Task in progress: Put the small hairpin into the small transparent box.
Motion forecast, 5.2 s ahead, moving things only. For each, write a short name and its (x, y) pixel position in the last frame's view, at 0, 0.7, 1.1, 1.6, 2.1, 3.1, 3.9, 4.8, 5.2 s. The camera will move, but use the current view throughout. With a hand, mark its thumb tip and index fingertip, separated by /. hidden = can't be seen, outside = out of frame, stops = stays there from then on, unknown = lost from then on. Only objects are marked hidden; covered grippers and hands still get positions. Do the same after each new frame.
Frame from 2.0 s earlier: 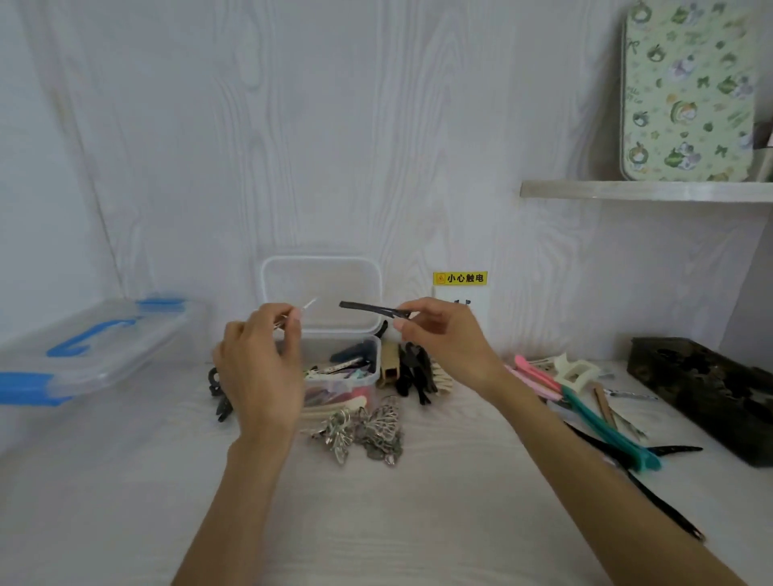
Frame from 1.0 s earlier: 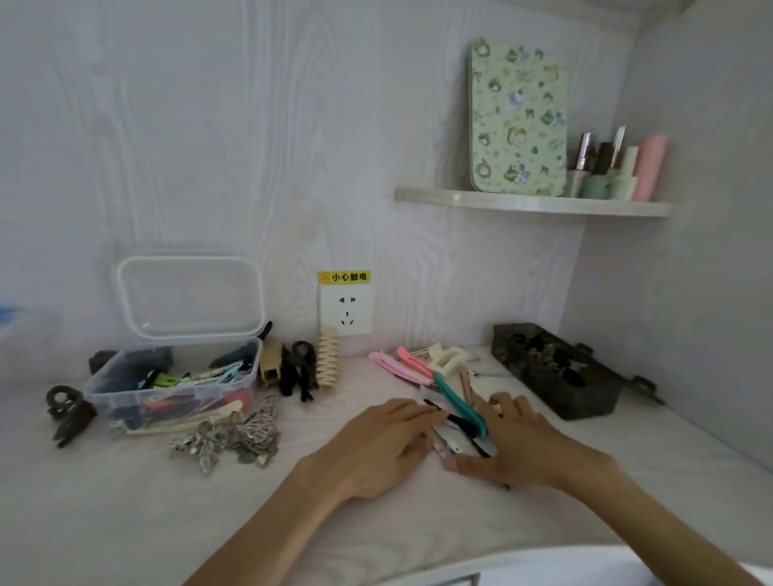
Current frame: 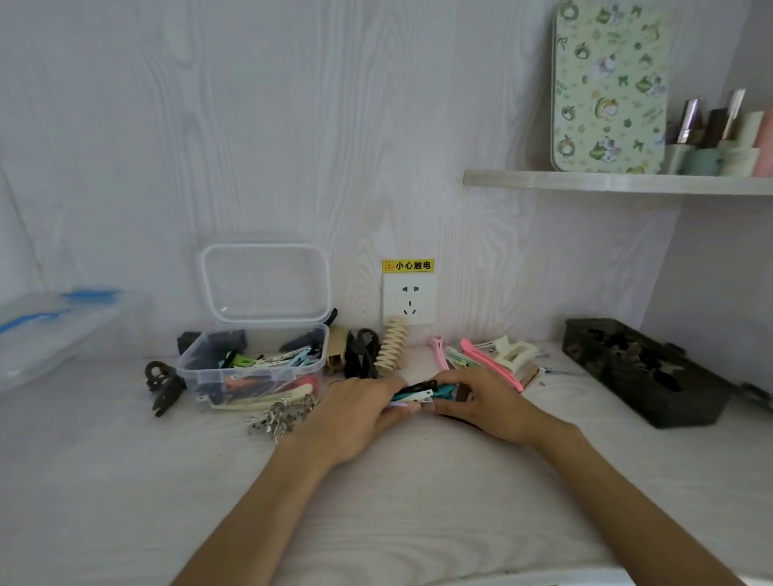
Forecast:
bunch of teal, black and white long clips: (423, 393) (253, 294) (216, 311) (259, 355) stops
lilac hair clip: (122, 424) (122, 424) (122, 424) (122, 424) (135, 451) hidden hidden hidden hidden
long black hair clip: (580, 468) (580, 468) (580, 468) (580, 468) (447, 414) (313, 332) hidden hidden hidden
small white hair clip: hidden (431, 389) (431, 389) (431, 389) (431, 389) hidden (411, 398) hidden hidden
silver butterfly claw clip: (278, 418) (278, 418) (278, 418) (278, 418) (278, 418) (278, 418) (294, 417) (306, 437) (306, 437)
left hand: (420, 404)/(406, 398) (254, 288)/(249, 319) (232, 317)/(236, 332) (177, 344)/(183, 348) (153, 430)/(158, 431) (206, 333)/(210, 341) (270, 406)/(266, 368) (210, 360)/(212, 345) (458, 376)/(449, 344)
right hand: (426, 405)/(417, 396) (313, 325)/(320, 323) (268, 339)/(268, 336) (351, 350)/(336, 348) (444, 416)/(459, 373) (321, 329)/(319, 317) (399, 386)/(395, 387) (338, 342)/(330, 337) (493, 372)/(516, 334)

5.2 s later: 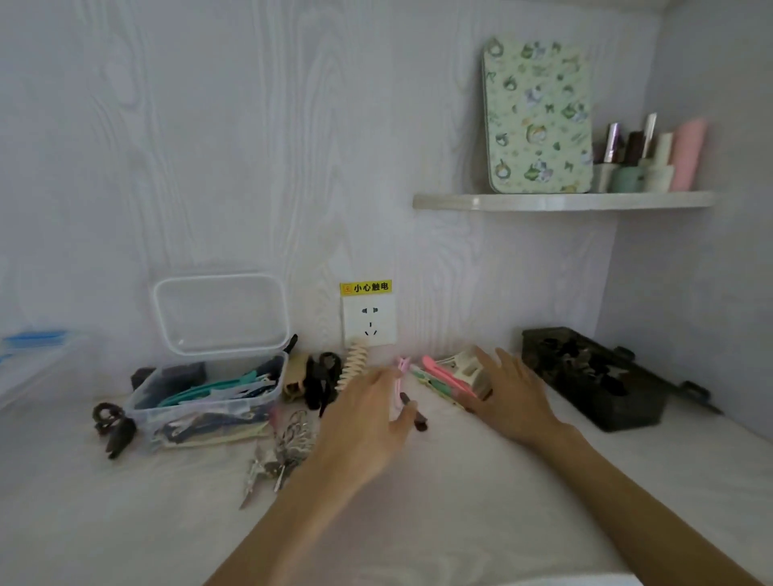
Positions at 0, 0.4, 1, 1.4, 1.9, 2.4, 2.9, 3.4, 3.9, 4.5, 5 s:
light pink long hair clip: (400, 381) (414, 372) (396, 382) (351, 314) (204, 366) (224, 384) stops
bright pink long hair clip: (447, 376) (453, 369) (441, 383) (453, 356) (224, 329) (187, 389) stops
yellow-green thin hair clip: hidden hidden (434, 401) (434, 401) (434, 401) (434, 401) (434, 401) (417, 359) (407, 398) (422, 403) (414, 419)
brown flat hair clip: (485, 399) (485, 399) (485, 399) (485, 399) (485, 399) (485, 399) (485, 399) (498, 406) (510, 412) (458, 416) (441, 423)
small silver openwork hair clip: hidden hidden hidden hidden (448, 360) (448, 360) (448, 360) (448, 360) (448, 360) (441, 365) (451, 418)
cream rectangular claw clip: (469, 367) (469, 367) (469, 367) (469, 367) (469, 367) (469, 367) (469, 367) (413, 375) (393, 375) stops
left hand: (413, 394)/(405, 362) (402, 399)/(412, 380) (385, 394)/(378, 397) (338, 339)/(341, 327) (183, 377)/(190, 344) (148, 367)/(153, 349) (426, 387)/(438, 356) (406, 365)/(404, 365) (408, 395)/(406, 386) (439, 416)/(423, 387) (432, 429)/(420, 402)
right hand: (453, 387)/(476, 347) (456, 382)/(452, 348) (438, 384)/(439, 376) (442, 357)/(441, 340) (218, 335)/(216, 315) (258, 364)/(251, 356) (500, 370)/(503, 362) (433, 406)/(429, 372) (517, 398)/(494, 395) (466, 381)/(444, 359) (454, 430)/(434, 409)

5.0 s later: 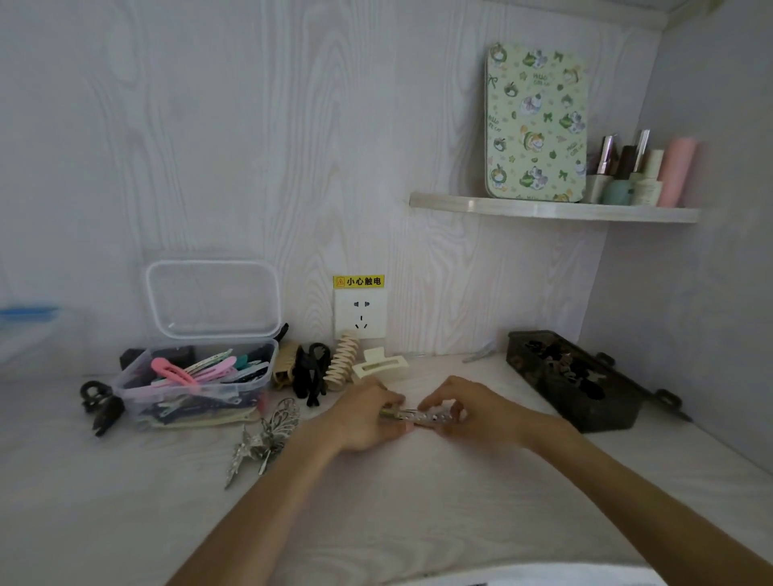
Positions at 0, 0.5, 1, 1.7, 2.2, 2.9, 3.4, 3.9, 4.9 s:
yellow-green thin hair clip: (396, 413) (395, 413) (261, 318) hidden hidden hidden hidden hidden hidden
brown flat hair clip: (423, 418) (409, 425) (286, 329) (192, 360) (192, 360) (192, 360) (192, 360) (192, 360) hidden
small silver openwork hair clip: (432, 414) (430, 422) (377, 455) (377, 455) (409, 404) (319, 310) hidden hidden hidden
slim pale gray hair clip: (479, 354) (479, 354) (479, 354) (479, 354) (477, 358) (471, 362) (287, 306) hidden hidden
cream rectangular claw clip: (380, 366) (380, 366) (380, 366) (380, 366) (380, 366) (380, 366) (380, 366) (387, 368) (401, 369)
left hand: (413, 424)/(404, 397) (409, 433)/(400, 427) (277, 339)/(261, 338) (319, 370)/(317, 375) (402, 386)/(399, 395) (318, 318)/(311, 307) (231, 318)/(181, 310) (365, 370)/(375, 349) (320, 359)/(333, 343)
right hand: (435, 426)/(417, 404) (412, 432)/(408, 419) (286, 340)/(282, 329) (369, 359)/(347, 359) (487, 384)/(488, 351) (482, 361)/(480, 356) (287, 300)/(285, 293) (436, 342)/(420, 336) (351, 347)/(348, 351)

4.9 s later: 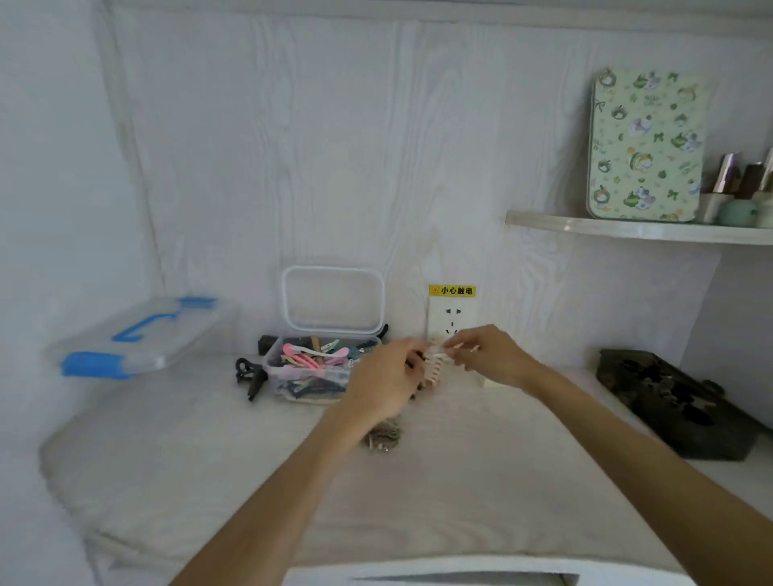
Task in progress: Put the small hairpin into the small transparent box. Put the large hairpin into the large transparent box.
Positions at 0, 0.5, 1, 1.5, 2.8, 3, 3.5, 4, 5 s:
large transparent box with blue latches: (145, 356) (145, 356) (147, 361) (160, 340) (538, 405) (541, 406) (534, 410) (537, 395) (544, 352)
transparent lid with blue handle: (145, 330) (145, 330) (148, 332) (158, 303) (544, 374) (544, 375) (535, 370) (541, 347) outside
left hand: (420, 358)/(430, 345) (139, 341)/(151, 331) (116, 346)/(84, 381) (68, 306)/(48, 318) (450, 351)/(455, 371) (479, 365)/(463, 381) (466, 357)/(448, 368) (467, 345)/(442, 348) (712, 358)/(703, 346)
right hand: (445, 350)/(441, 353) (317, 348)/(307, 343) (206, 347)/(205, 335) (276, 270)/(262, 294) (642, 368)/(627, 399) (622, 351)/(631, 371) (591, 368)/(615, 395) (606, 379)/(619, 383) outside

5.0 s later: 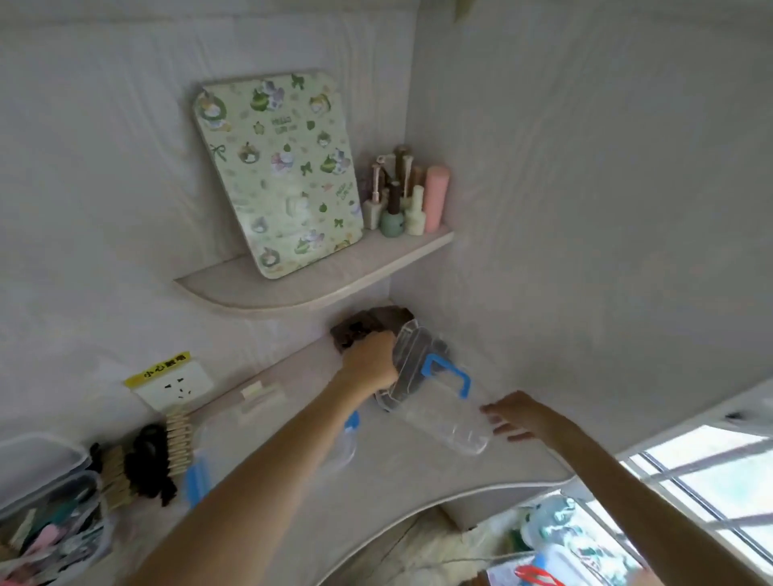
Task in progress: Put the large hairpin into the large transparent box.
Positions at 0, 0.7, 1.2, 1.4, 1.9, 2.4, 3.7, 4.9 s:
cream rectangular claw clip: (258, 400) (258, 400) (258, 400) (264, 398) (268, 404) (295, 443) (271, 462) (271, 462)
beige wavy claw clip: (179, 440) (179, 440) (179, 440) (179, 440) (179, 440) (179, 440) (193, 458) (294, 456)
large transparent box with blue latches: (268, 459) (268, 459) (268, 459) (270, 448) (298, 442) (300, 431) (283, 437) (296, 434)
transparent lid with blue handle: (435, 390) (457, 436) (445, 435) (440, 434) (428, 432) stops
left hand: (394, 373)/(392, 350) (425, 431)/(415, 408) (194, 464)/(191, 474) (198, 473)/(199, 471) (238, 454)/(232, 455) (250, 450)/(249, 456) (190, 420)/(191, 409) (234, 438)/(235, 427)
right hand: (477, 409)/(488, 412) (468, 407)/(463, 397) (252, 377)/(246, 369) (261, 390)/(260, 380) (285, 380)/(272, 383) (293, 412)/(299, 409) (251, 426)/(257, 426) (276, 471)/(278, 451)

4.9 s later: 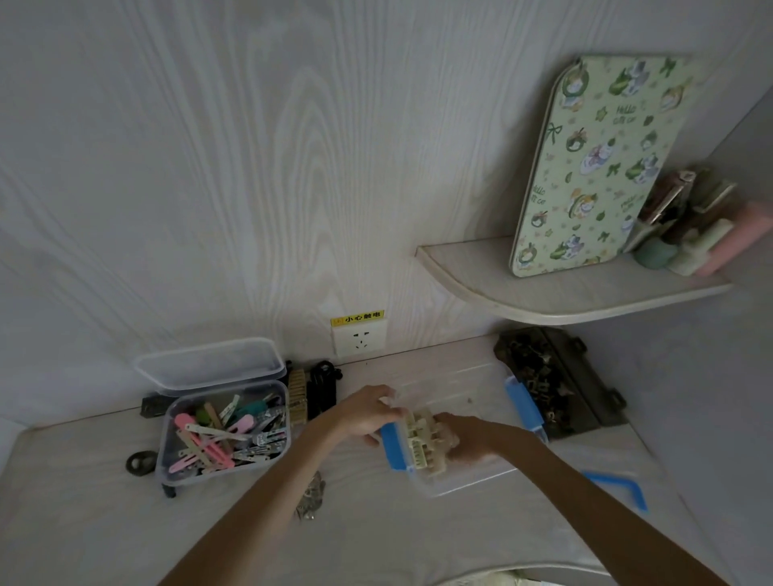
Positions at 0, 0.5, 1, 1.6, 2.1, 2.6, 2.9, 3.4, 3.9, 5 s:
large black claw clip: (322, 387) (322, 387) (317, 387) (396, 370) (461, 427) (466, 438) stops
tan claw clip: (297, 394) (297, 394) (297, 394) (297, 394) (297, 394) (297, 394) (297, 394) (298, 392) (423, 377) (504, 442)
silver butterfly claw clip: (308, 501) (308, 501) (308, 501) (308, 501) (308, 501) (308, 501) (308, 501) (308, 501) (315, 483) (326, 440)
left hand: (407, 409)/(399, 395) (322, 400)/(323, 379) (277, 407)/(274, 377) (339, 389)/(346, 384) (403, 419)/(391, 395) (413, 435)/(398, 417) (286, 414)/(272, 397) (294, 479)/(294, 462) (325, 483)/(323, 442) (323, 447)/(313, 416)
right hand: (427, 455)/(424, 433) (431, 410)/(421, 397) (313, 403)/(324, 364) (407, 394)/(397, 348) (467, 448)/(469, 413) (466, 458)/(475, 404) (389, 389)/(383, 380) (288, 406)/(302, 377) (423, 385)/(419, 363) (500, 407)/(493, 395)

